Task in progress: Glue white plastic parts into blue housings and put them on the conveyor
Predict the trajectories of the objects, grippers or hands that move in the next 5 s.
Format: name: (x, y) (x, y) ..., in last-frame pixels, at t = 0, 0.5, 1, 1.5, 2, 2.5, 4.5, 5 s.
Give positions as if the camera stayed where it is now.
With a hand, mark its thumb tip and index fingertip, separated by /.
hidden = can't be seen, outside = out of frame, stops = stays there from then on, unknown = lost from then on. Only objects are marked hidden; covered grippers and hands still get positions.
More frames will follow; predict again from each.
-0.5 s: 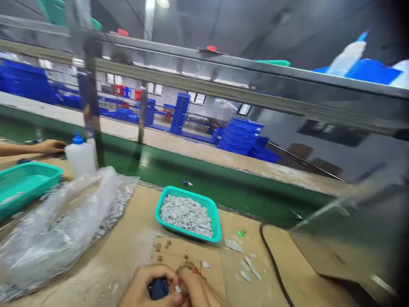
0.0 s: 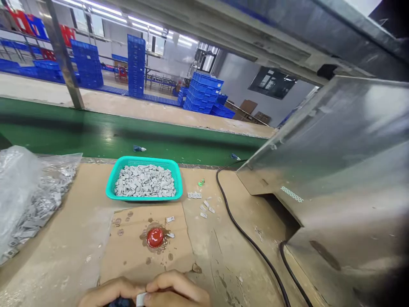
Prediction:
blue housing with white tip: (105, 269) (113, 263) (108, 258) (106, 256) (115, 259) (120, 262) hidden (62, 142)
blue housing with white tip: (140, 148) (140, 148) (140, 148) (140, 148) (140, 148) (140, 148) (77, 130) (90, 176)
small white plastic part: (144, 256) (158, 251) (157, 233) (154, 231) (154, 228) (133, 261) hidden hidden
small white plastic part: hidden hidden hidden hidden hidden hidden (166, 203) (162, 222)

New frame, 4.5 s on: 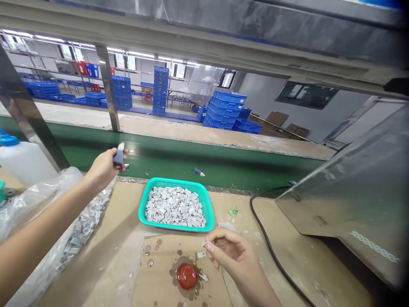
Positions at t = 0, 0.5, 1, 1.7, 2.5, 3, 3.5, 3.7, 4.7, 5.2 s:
blue housing with white tip: (119, 156) (130, 212) (148, 298) (147, 294) outside outside (126, 255) (123, 186) (88, 179) (67, 175)
blue housing with white tip: (199, 172) (199, 172) (199, 172) (199, 172) (199, 172) (199, 172) (199, 172) (199, 172) (122, 164) (133, 217)
small white plastic part: (204, 243) (199, 267) (193, 292) (191, 279) (184, 294) outside hidden hidden hidden hidden
small white plastic part: hidden hidden hidden hidden hidden hidden hidden hidden (190, 204) (191, 235)

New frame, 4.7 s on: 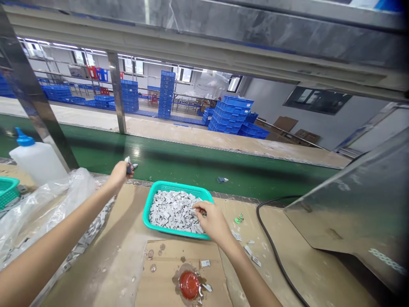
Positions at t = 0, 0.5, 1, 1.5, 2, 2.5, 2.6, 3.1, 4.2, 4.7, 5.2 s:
blue housing with white tip: (98, 183) (78, 178) (78, 178) (78, 178) (78, 178) (78, 178) (78, 178) (78, 178) hidden hidden hidden
blue housing with white tip: (128, 167) (135, 212) outside outside (143, 298) outside outside outside hidden (72, 181) (72, 181)
blue housing with white tip: (222, 180) (222, 180) (222, 180) (222, 180) (222, 180) (222, 180) (222, 180) (222, 180) (222, 180) (147, 167) outside
small white plastic part: (194, 211) (195, 243) (196, 302) (194, 289) (195, 286) (195, 287) (194, 292) outside hidden hidden hidden
small white plastic part: hidden hidden hidden hidden hidden hidden hidden hidden hidden (203, 236) outside

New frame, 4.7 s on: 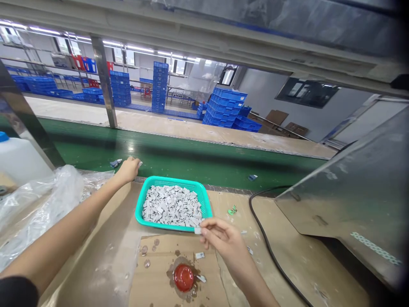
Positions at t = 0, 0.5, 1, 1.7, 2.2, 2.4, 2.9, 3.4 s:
blue housing with white tip: (138, 163) outside outside outside outside outside outside outside
small white plastic part: (197, 230) outside outside (188, 283) (186, 282) outside outside hidden
left hand: (143, 165)/(143, 165) outside outside (142, 305)/(133, 277) outside/(152, 300) outside outside (142, 300)/(146, 263)
right hand: (202, 228)/(198, 229) outside unknown

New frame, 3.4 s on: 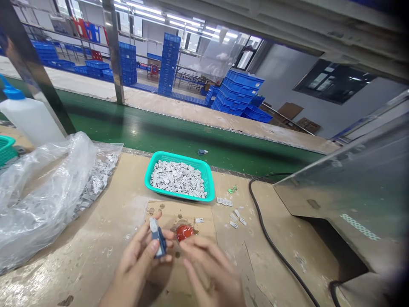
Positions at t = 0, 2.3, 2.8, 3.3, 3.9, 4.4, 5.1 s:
blue housing with white tip: (158, 238) (82, 129) (82, 129) (82, 129) (82, 129) (82, 129) hidden
blue housing with white tip: (203, 152) (158, 252) (154, 251) (149, 254) (154, 253) (157, 248) (159, 258)
small white plastic part: hidden (178, 252) (174, 266) (173, 266) (195, 236) (189, 234) (187, 233)
left hand: (156, 237)/(158, 215) (173, 254)/(169, 257) (173, 269)/(165, 250) (171, 260)/(160, 256) (164, 262)/(161, 242) (161, 250)/(162, 237) (163, 262)/(166, 247)
right hand: (194, 253)/(180, 243) (199, 250)/(194, 254) unknown

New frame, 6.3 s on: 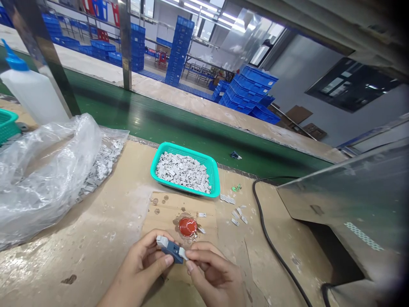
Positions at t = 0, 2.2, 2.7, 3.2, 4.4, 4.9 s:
blue housing with white tip: (171, 248) (138, 105) stops
blue housing with white tip: (236, 155) (231, 126) (169, 234) hidden (162, 229) (163, 237)
small white plastic part: hidden hidden (191, 239) (193, 252) (201, 226) (196, 223)
left hand: (174, 253)/(174, 246) (210, 138)/(208, 144) (197, 240)/(172, 234) unknown
right hand: (189, 261)/(187, 253) (208, 180)/(203, 182) unknown

